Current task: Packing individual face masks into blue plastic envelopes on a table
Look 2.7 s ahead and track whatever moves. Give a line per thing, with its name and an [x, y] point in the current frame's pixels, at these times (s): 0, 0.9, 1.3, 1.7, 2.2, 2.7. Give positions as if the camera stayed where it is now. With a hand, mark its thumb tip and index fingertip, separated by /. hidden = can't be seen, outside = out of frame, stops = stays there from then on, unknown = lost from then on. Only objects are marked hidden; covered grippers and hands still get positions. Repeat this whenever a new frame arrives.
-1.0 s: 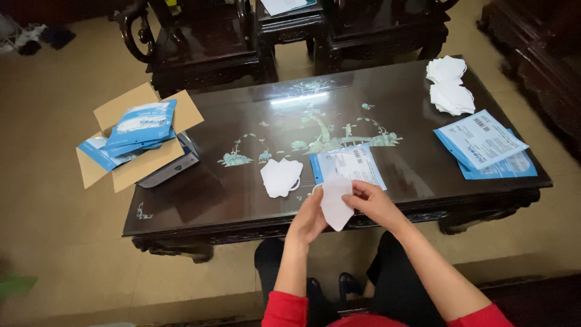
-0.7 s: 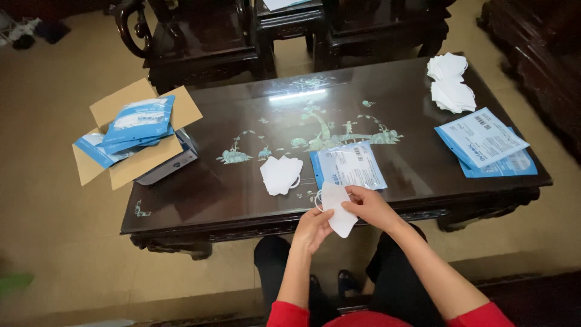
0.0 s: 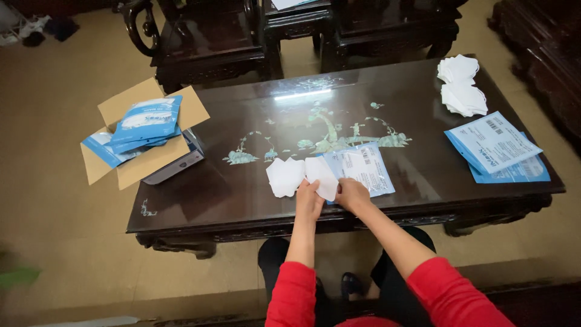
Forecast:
left hand: [318, 178]/[315, 170] [316, 179]/[314, 171] [339, 177]/[327, 174] [336, 180]/[324, 174] [337, 181]/[321, 173] [347, 189]/[348, 165]
right hand: [333, 195]/[340, 193] [336, 192]/[339, 193] [336, 195]/[337, 192] [370, 193]/[370, 178] stops

